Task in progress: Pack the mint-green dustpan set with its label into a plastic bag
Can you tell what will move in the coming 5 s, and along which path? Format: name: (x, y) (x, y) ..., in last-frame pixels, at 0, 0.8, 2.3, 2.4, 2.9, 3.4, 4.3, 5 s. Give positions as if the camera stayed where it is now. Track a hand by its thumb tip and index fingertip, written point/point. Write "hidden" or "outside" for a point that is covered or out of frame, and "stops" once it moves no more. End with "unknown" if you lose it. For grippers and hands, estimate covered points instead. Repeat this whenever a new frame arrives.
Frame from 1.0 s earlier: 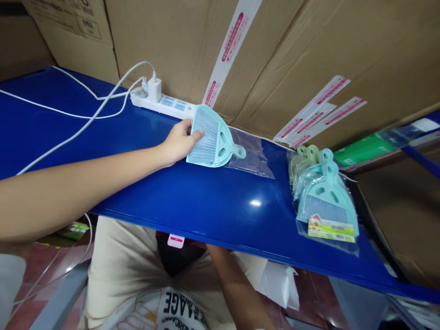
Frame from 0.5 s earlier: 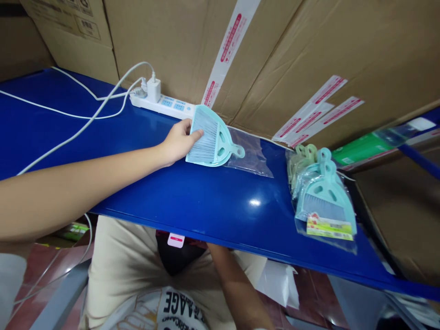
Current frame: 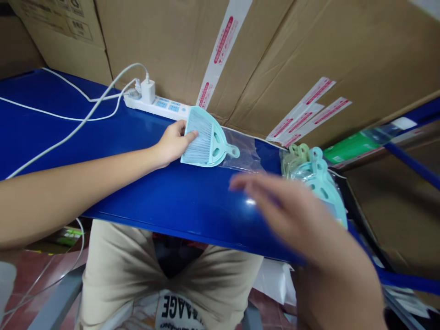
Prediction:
mint-green dustpan and brush set: (206, 141) (209, 136) (218, 140) (221, 138) (230, 133) (229, 157) stops
clear plastic bag: (241, 152) (238, 142) (229, 147) (225, 144) (220, 137) (222, 160) stops
yellow-green paper label: hidden hidden (175, 153) (175, 153) (175, 153) (173, 143) stops
left hand: (197, 134)/(195, 131) (198, 128)/(196, 127) (200, 119)/(203, 131) (199, 117)/(202, 128) (187, 123)/(187, 119) (179, 140)/(174, 131) (181, 134)/(182, 132) (181, 137)/(180, 134)

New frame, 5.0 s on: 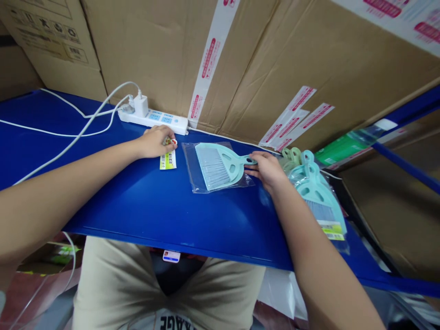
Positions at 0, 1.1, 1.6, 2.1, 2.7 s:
mint-green dustpan and brush set: (223, 167) (220, 153) stops
clear plastic bag: (217, 168) (218, 149) stops
yellow-green paper label: (168, 156) (199, 171) (209, 170) (211, 183) (209, 184)
left hand: (174, 148)/(174, 145) (215, 168)/(215, 162) (214, 139)/(211, 146) (225, 149)/(211, 167) (229, 163)/(208, 171)
right hand: (244, 157)/(251, 153) (202, 174)/(214, 174) (217, 168)/(225, 162) (218, 169)/(224, 158) (212, 172)/(217, 159)

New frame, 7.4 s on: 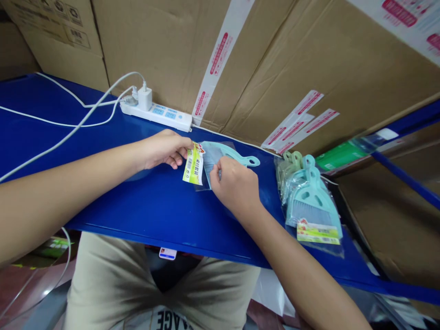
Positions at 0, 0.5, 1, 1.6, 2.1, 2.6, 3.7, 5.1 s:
mint-green dustpan and brush set: (223, 154) (223, 154) (223, 154) (223, 154) (223, 154) (223, 154) (225, 165) (225, 165)
clear plastic bag: (212, 163) (216, 162) (216, 164) (214, 165) (216, 166) (216, 167) (220, 167) (220, 167)
yellow-green paper label: (194, 164) (204, 169) (208, 166) (209, 166) (208, 162) (208, 161) (218, 163) (217, 163)
left hand: (193, 150)/(193, 153) (202, 159)/(198, 160) (201, 156)/(202, 157) (203, 170)/(199, 178) (197, 166)/(195, 170) (198, 163)/(197, 166) (207, 172)/(208, 180) (202, 166)/(206, 158)
right hand: (217, 167)/(216, 172) (215, 166)/(215, 171) (215, 167)/(215, 170) (216, 168)/(216, 172) (216, 168)/(220, 176) (216, 168)/(219, 176) (240, 153)/(237, 163) (247, 160)/(242, 157)

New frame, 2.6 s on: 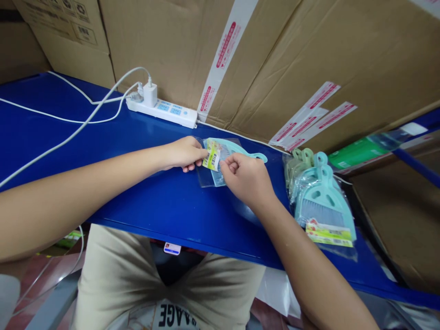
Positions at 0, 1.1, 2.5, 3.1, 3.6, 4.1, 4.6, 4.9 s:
mint-green dustpan and brush set: (230, 152) (230, 162) stops
yellow-green paper label: (213, 157) (223, 160) (222, 160) (222, 164) stops
left hand: (202, 159)/(202, 162) (212, 169)/(213, 177) (207, 162)/(211, 155) (208, 165)/(211, 159) (210, 172)/(206, 165) (209, 171)/(205, 167) (209, 172)/(204, 170) (205, 163)/(199, 164)
right hand: (221, 164)/(225, 172) (246, 149)/(244, 160) (254, 157)/(249, 154) (250, 160)/(243, 155) stops

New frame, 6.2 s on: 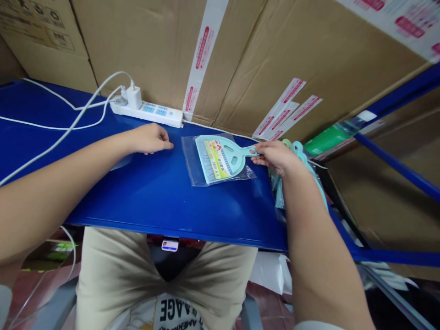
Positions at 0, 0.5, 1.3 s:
mint-green dustpan and brush set: (223, 158) (289, 192) (311, 195)
clear plastic bag: (217, 160) (280, 196) (308, 203)
yellow-green paper label: (217, 159) (288, 194) (313, 206)
right hand: (249, 155)/(249, 149) (315, 164)/(310, 164) (317, 157)/(308, 160)

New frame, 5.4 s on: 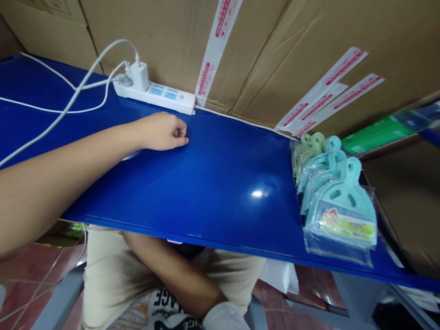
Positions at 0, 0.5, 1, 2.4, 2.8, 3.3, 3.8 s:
mint-green dustpan and brush set: (342, 209) (342, 209) (342, 209) (290, 187) (234, 160) (236, 155) (250, 142)
clear plastic bag: (340, 219) (340, 219) (340, 219) (281, 192) (228, 164) (229, 159) (244, 144)
yellow-green paper label: (346, 225) (346, 225) (346, 225) (284, 224) (207, 188) (203, 173) (189, 163)
left hand: (186, 143)/(177, 144) (186, 143)/(177, 145) (185, 141)/(180, 144) (189, 147)/(189, 148) (183, 121)/(180, 126) (194, 180)/(202, 171) (179, 158)/(189, 153)

